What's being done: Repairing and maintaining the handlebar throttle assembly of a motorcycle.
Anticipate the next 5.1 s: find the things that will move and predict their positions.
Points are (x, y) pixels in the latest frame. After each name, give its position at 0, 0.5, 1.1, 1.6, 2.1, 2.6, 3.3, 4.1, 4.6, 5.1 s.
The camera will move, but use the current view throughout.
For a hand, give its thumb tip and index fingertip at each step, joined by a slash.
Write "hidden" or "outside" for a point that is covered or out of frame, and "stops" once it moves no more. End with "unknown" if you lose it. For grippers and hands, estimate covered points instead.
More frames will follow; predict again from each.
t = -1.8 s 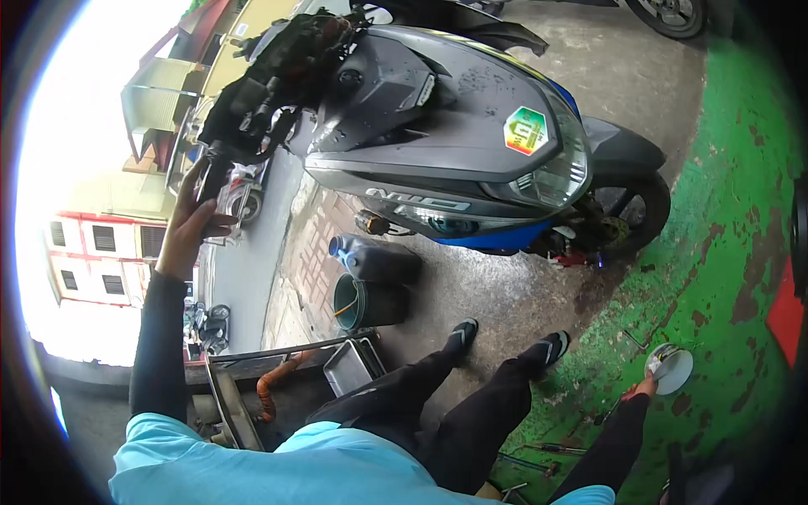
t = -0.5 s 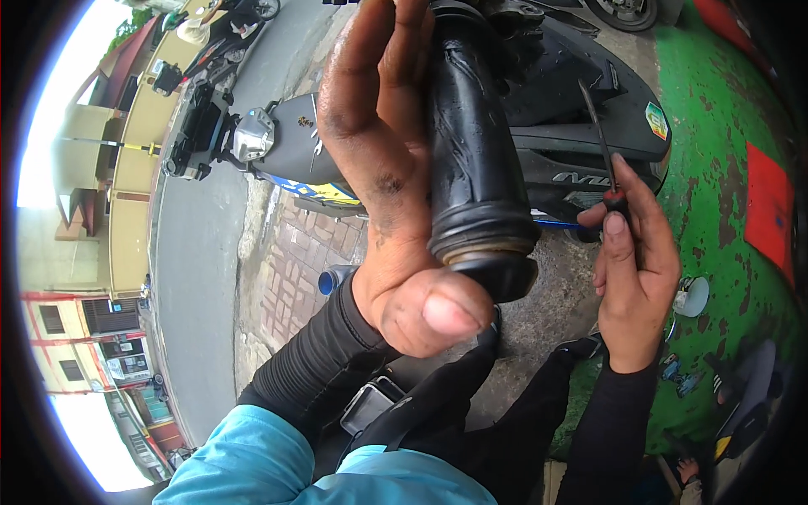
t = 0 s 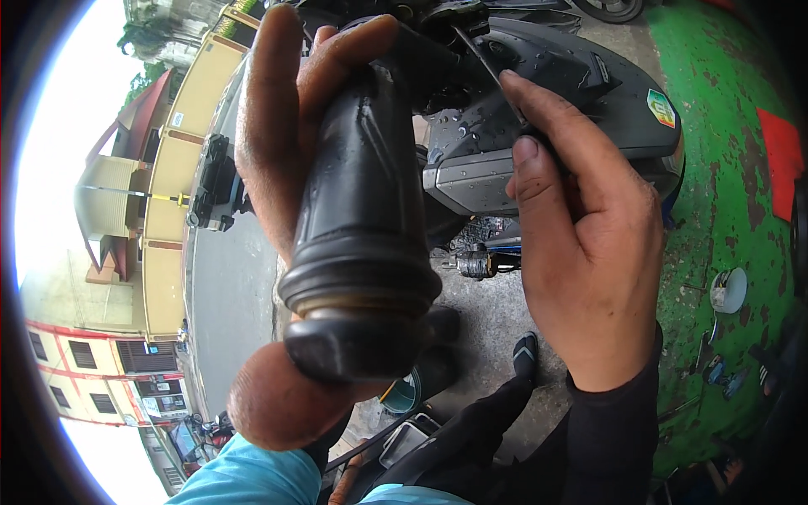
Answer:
red and black screwdriver: (518, 114) (578, 144) (587, 128) (510, 61) (488, 79) (511, 126) (510, 131) (510, 127) (509, 124) (505, 123)
black handlebar throttle grip: (364, 208) (360, 209) (369, 211) (409, 211) (410, 200) (396, 190) (396, 200) (398, 203) (400, 205) (391, 228)
left hand: (141, 423)/(246, 11) (403, 164)/outside (410, 87)/(380, 78) (445, 259)/(432, 178) (445, 339)/(406, 144) (414, 463)/(419, 115) (418, 464)/(424, 117) unknown
right hand: (532, 146)/(520, 85) (546, 112)/(507, 59) (552, 89)/(513, 33) (589, 127)/(548, 67) (521, 153)/(512, 83) (535, 128)/(503, 105) (540, 128)/(507, 104) (532, 129)/(501, 106) stops

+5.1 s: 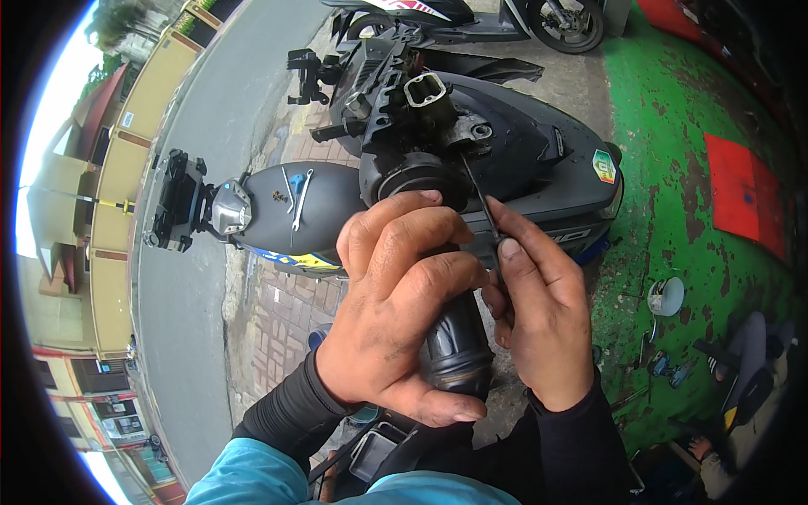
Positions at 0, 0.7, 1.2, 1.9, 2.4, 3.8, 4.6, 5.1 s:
red and black screwdriver: (494, 231) (491, 226) (490, 223) (486, 214) (483, 207) (486, 208) (488, 199) (487, 177)
left hand: (477, 451)/(470, 271) (505, 428)/(474, 291) (502, 424)/(471, 294) (494, 416)/(469, 301) (478, 420)/(467, 293) (465, 438)/(465, 269) (474, 436)/(469, 279) (460, 432)/(468, 278)

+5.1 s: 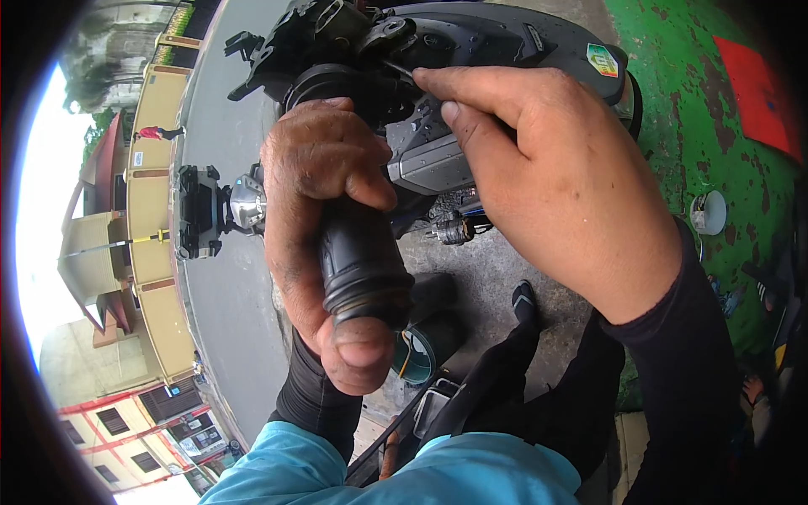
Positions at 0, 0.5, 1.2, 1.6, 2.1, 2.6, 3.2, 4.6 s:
red and black screwdriver: (407, 72) (392, 71) (399, 74) (394, 65) (395, 58) (403, 70) (449, 98) hidden
black handlebar throttle grip: (360, 246) (360, 248) (358, 257) (356, 260) (355, 252) (366, 236) (402, 199) (393, 187)
left hand: (373, 397)/(383, 187) (385, 420)/(385, 201) (397, 343)/(381, 214) (382, 354)/(375, 235) (373, 390)/(381, 211) (392, 370)/(384, 179) (473, 262)/(426, 171) (453, 236)/(423, 167)
right hand: (468, 109)/(447, 82) (476, 123)/(432, 90) (470, 131)/(431, 91) (471, 85)/(427, 59) (484, 70)/(436, 52) (454, 139)/(430, 90) (452, 118)/(449, 82) unknown

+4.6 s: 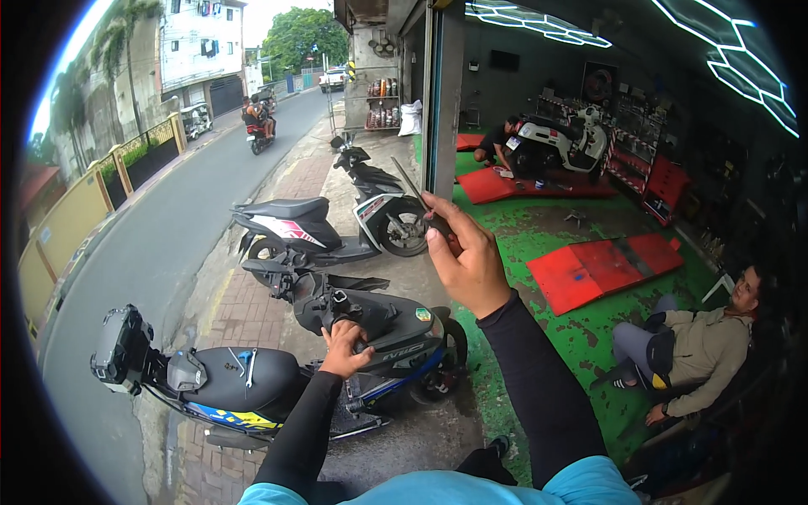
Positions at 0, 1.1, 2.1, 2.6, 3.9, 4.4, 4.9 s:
red and black screwdriver: (425, 208) (542, 443) (541, 449) (545, 455) (536, 441) (433, 363) (375, 335)
right hand: (440, 242)/(435, 211) (534, 452)/(544, 447) (538, 453)/(553, 449) (538, 465)/(553, 462) (530, 440)/(537, 440) (431, 368)/(432, 362) (386, 347)/(380, 333)

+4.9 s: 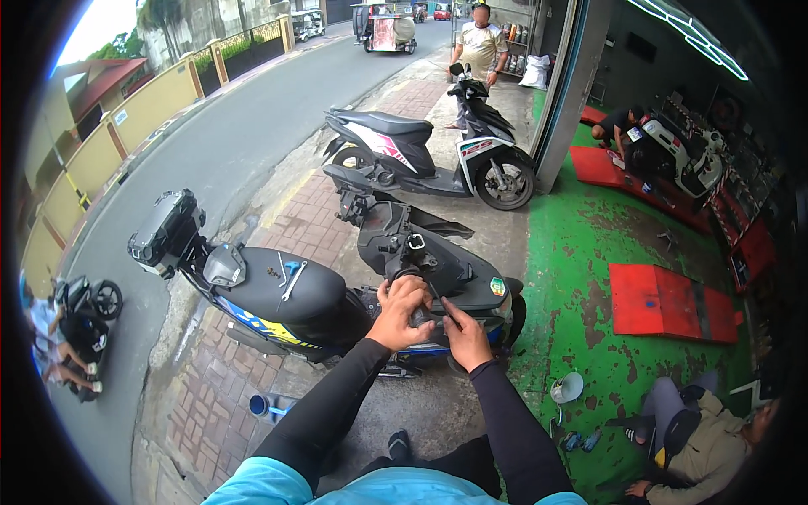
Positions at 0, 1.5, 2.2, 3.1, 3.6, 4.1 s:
red and black screwdriver: (441, 300) (437, 296) (428, 287) (430, 279) stops
right hand: (447, 319)/(447, 300) (443, 309)/(439, 295) (434, 300)/(432, 287) (434, 291)/(433, 281) stops

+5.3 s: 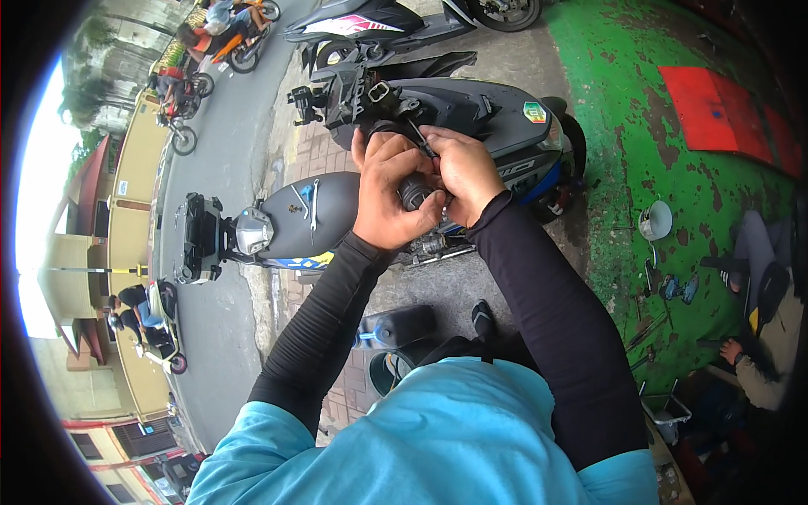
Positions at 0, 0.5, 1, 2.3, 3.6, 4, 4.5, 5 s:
red and black screwdriver: (423, 138) (425, 141) (434, 144) (431, 125) (429, 120) (427, 124) stops
black handlebar throttle grip: (413, 191) (417, 200) (425, 203) (424, 182) (420, 175) stops
left hand: (447, 205)/(424, 177) (451, 201)/(431, 187) (455, 208)/(441, 187) (452, 189)/(435, 173) (448, 180)/(430, 168) stops
right hand: (434, 135)/(416, 126) (428, 140)/(421, 134) (442, 144)/(434, 141) (439, 129)/(435, 117) (459, 140)/(439, 118) (459, 146)/(438, 122) (457, 142)/(437, 121) (445, 138)/(432, 121)

